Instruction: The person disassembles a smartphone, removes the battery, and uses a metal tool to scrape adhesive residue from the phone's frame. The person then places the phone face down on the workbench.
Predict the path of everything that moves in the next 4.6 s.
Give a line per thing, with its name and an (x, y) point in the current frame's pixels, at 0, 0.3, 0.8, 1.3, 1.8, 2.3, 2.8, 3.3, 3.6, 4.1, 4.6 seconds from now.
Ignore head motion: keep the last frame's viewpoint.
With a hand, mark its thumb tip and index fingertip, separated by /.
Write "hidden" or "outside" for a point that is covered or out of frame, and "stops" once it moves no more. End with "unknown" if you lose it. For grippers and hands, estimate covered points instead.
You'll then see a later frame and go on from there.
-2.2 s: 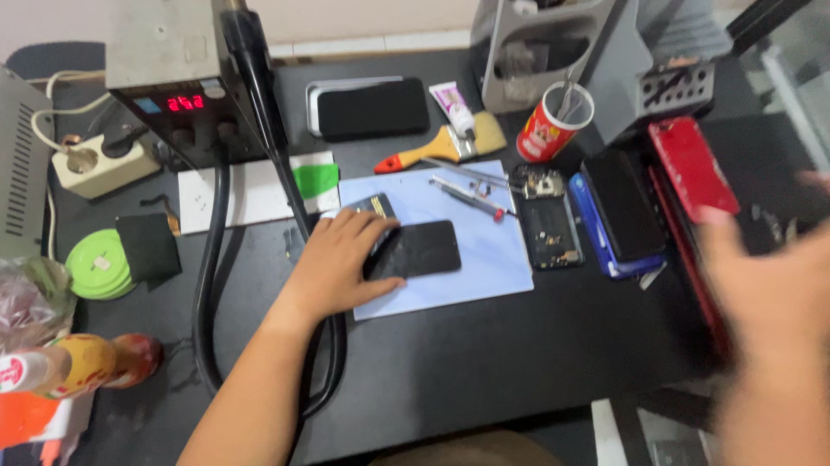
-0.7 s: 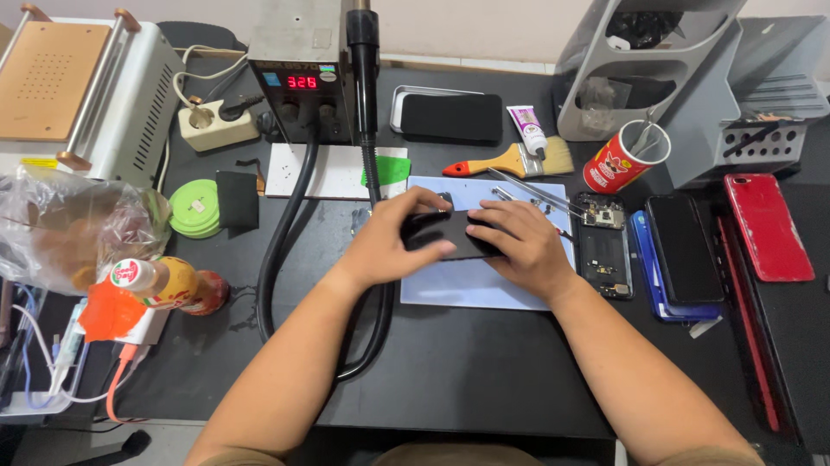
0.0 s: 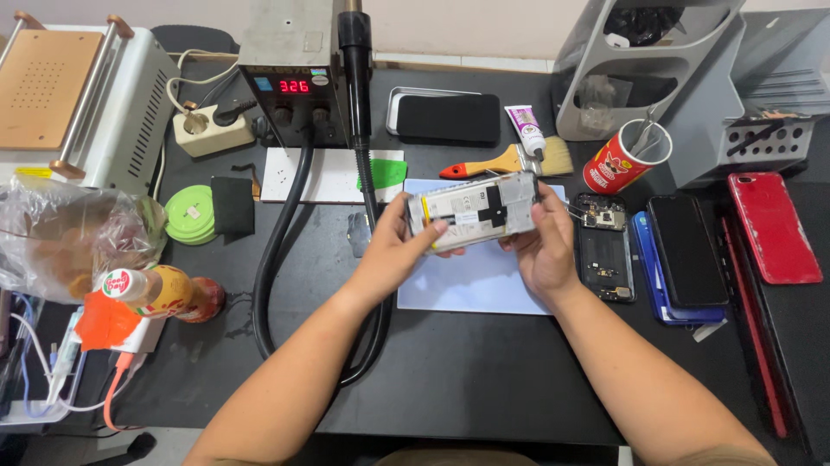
smartphone body with grey metal frame: (473, 212) (480, 219) (473, 214) (443, 209) (434, 204) (440, 207) (417, 209) (400, 227) (415, 243) (451, 232) (452, 234)
black Super Z card with gold lettering: (386, 227) (386, 227) (386, 227) (386, 227) (386, 227) (386, 227) (386, 227) (452, 234) (462, 238) (433, 234) (433, 234)
left hand: (441, 226)/(438, 206) (462, 258)/(444, 210) (460, 270)/(463, 208) (417, 215)/(464, 221) (450, 234)/(425, 189) (446, 233)/(431, 183) (394, 191)/(455, 209) (347, 190)/(444, 193) (362, 209)/(464, 222) (457, 265)/(465, 210) (466, 268)/(467, 212)
right hand: (537, 206)/(523, 185) (506, 216)/(508, 195) (496, 262)/(496, 196) (463, 275)/(468, 216) (461, 279)/(467, 218) (468, 275)/(463, 219) (470, 244)/(478, 210) (455, 264)/(453, 238) (460, 264)/(457, 233) (471, 250)/(500, 215) (476, 247)/(493, 221)

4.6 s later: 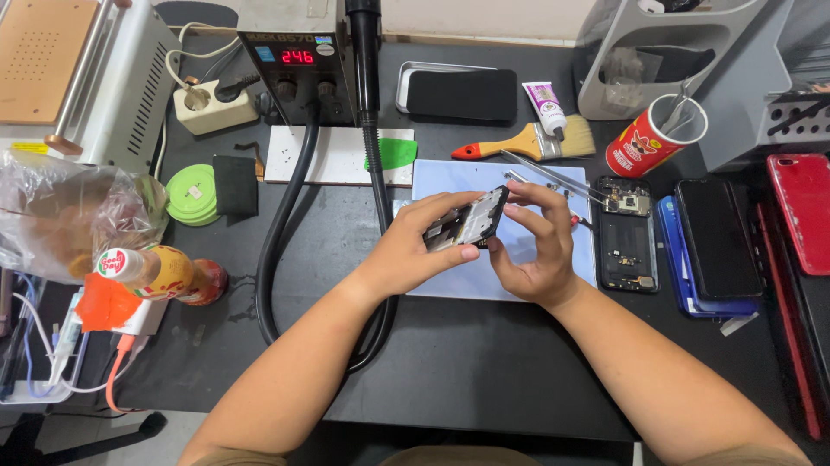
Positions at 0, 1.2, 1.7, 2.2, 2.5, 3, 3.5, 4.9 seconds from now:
smartphone body with grey metal frame: (464, 220) (472, 226) (463, 217) (394, 190) (351, 175) (333, 173) (325, 175) (407, 233)
phone display panel with silver back and orange flex cable: hidden hidden (489, 238) (474, 240) (472, 237) (465, 233) (459, 244) (519, 177)
left hand: (478, 256)/(481, 196) (485, 264)/(486, 202) (473, 247)/(475, 194) (360, 165)/(414, 141) (294, 161)/(363, 122) (273, 175)/(333, 120) (255, 176)/(319, 122) (473, 239)/(400, 194)
right hand: (489, 234)/(509, 206) (488, 236)/(520, 218) (489, 235)/(519, 220) (506, 232)/(528, 225) (510, 234)/(533, 236) (494, 236)/(509, 228) (488, 243)/(496, 237) (484, 217)/(503, 184)

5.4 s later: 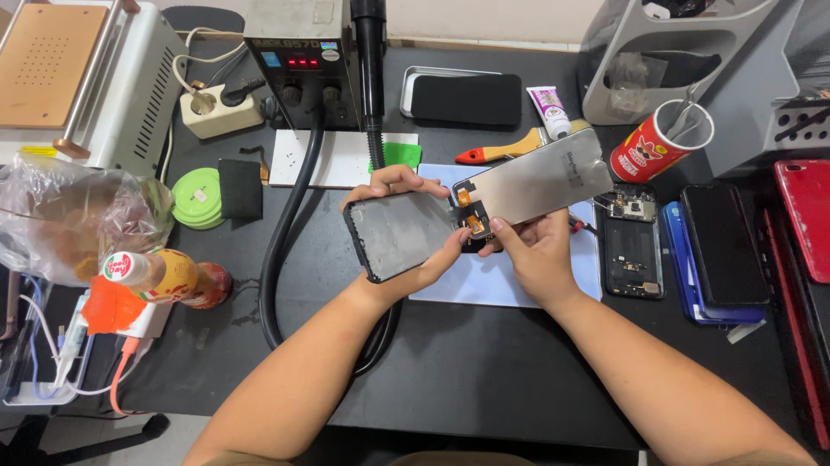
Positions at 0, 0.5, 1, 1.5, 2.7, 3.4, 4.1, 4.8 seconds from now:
smartphone body with grey metal frame: (402, 234) (378, 212) (382, 202) (384, 193) (445, 236) (454, 253) (455, 256) (459, 251)
phone display panel with silver back and orange flex cable: (533, 183) (555, 181) (549, 172) (505, 177) (461, 204) stops
left hand: (465, 237)/(403, 188) (437, 210)/(378, 171) (375, 209)/(384, 153) (321, 167)/(396, 139) (422, 186)/(479, 207) (451, 208)/(489, 239) (447, 205)/(494, 231) (453, 213)/(489, 234)
right hand: (496, 221)/(521, 191) (514, 209)/(542, 184) (536, 203)/(539, 185) (500, 214)/(507, 173) (497, 218)/(515, 190) (503, 209)/(511, 212) (505, 209)/(515, 214) (498, 214)/(509, 213)

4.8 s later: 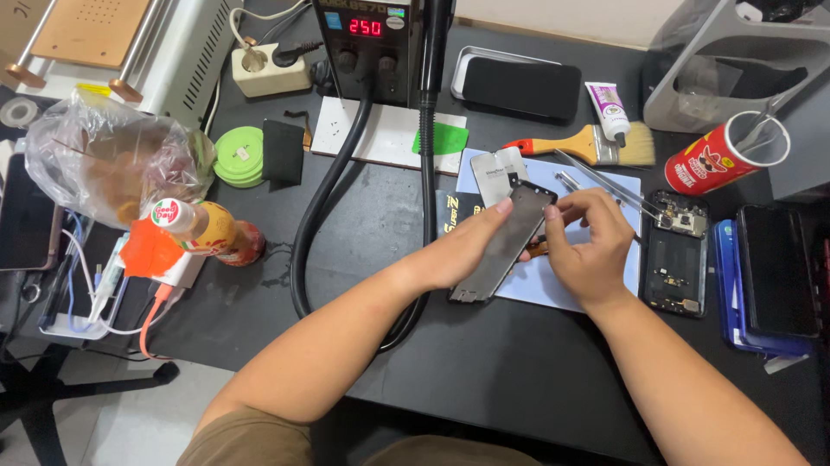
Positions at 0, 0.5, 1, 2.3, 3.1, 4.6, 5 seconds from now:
smartphone body with grey metal frame: (503, 241) (507, 242) (504, 242) (516, 226) (518, 248) (513, 253) (511, 252)
left hand: (503, 201)/(535, 227) (504, 201)/(544, 220) (489, 192)/(544, 215) (512, 236)/(526, 196) (526, 234)/(535, 227) (498, 214)/(510, 207) (488, 205)/(522, 206)
right hand: (549, 207)/(561, 208) (552, 219)/(556, 210) (556, 219)/(557, 216) (535, 190)/(540, 205) (534, 207)/(540, 217) (532, 197)/(546, 214) (535, 198)/(546, 207)

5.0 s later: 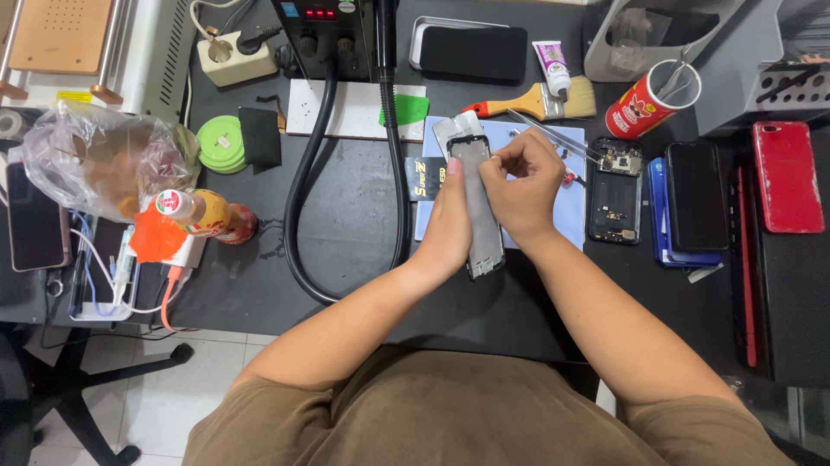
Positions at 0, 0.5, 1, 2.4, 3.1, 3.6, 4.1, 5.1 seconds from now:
smartphone body with grey metal frame: (476, 206) (473, 215) (459, 216) (465, 211) (574, 198) (567, 211) (565, 214) (510, 224)
phone display panel with silver back and orange flex cable: (463, 145) (463, 145) (463, 145) (463, 145) (488, 165) (490, 171) (487, 132) (463, 103)
left hand: (451, 165)/(483, 164) (435, 165)/(498, 180) (428, 163)/(491, 181) (440, 193)/(473, 185) (468, 186)/(498, 155) (492, 172)/(508, 164) (481, 163)/(495, 112) (487, 165)/(494, 130)
right hand: (492, 156)/(502, 163) (504, 173)/(509, 171) (536, 193)/(532, 212) (469, 264)/(506, 185) (557, 236)/(574, 196) (552, 244)/(571, 206) (550, 247)/(573, 211) (532, 256)/(515, 220)

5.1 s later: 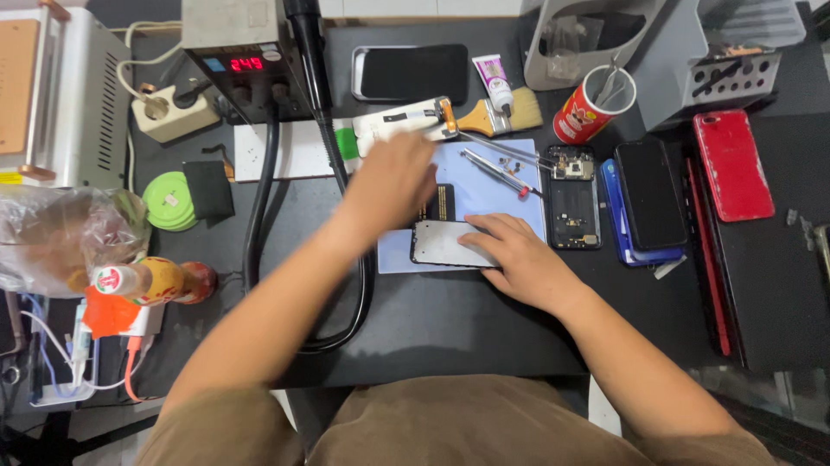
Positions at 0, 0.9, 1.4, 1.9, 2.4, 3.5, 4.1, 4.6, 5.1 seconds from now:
slim metal scraping tool: (490, 171) (490, 171) (490, 171) (490, 171) (490, 171) (490, 171) (488, 172) (473, 185) (473, 180)
left hand: (432, 186)/(432, 152) (449, 272)/(470, 249) (450, 275)/(469, 255) stops
right hand: (487, 273)/(464, 240) (509, 213)/(512, 183) (438, 170)/(441, 159) (427, 153)/(430, 152) (420, 155)/(425, 154) (491, 141)/(491, 136) (490, 184)/(497, 176) (478, 194)/(483, 185) (474, 189)/(482, 181)

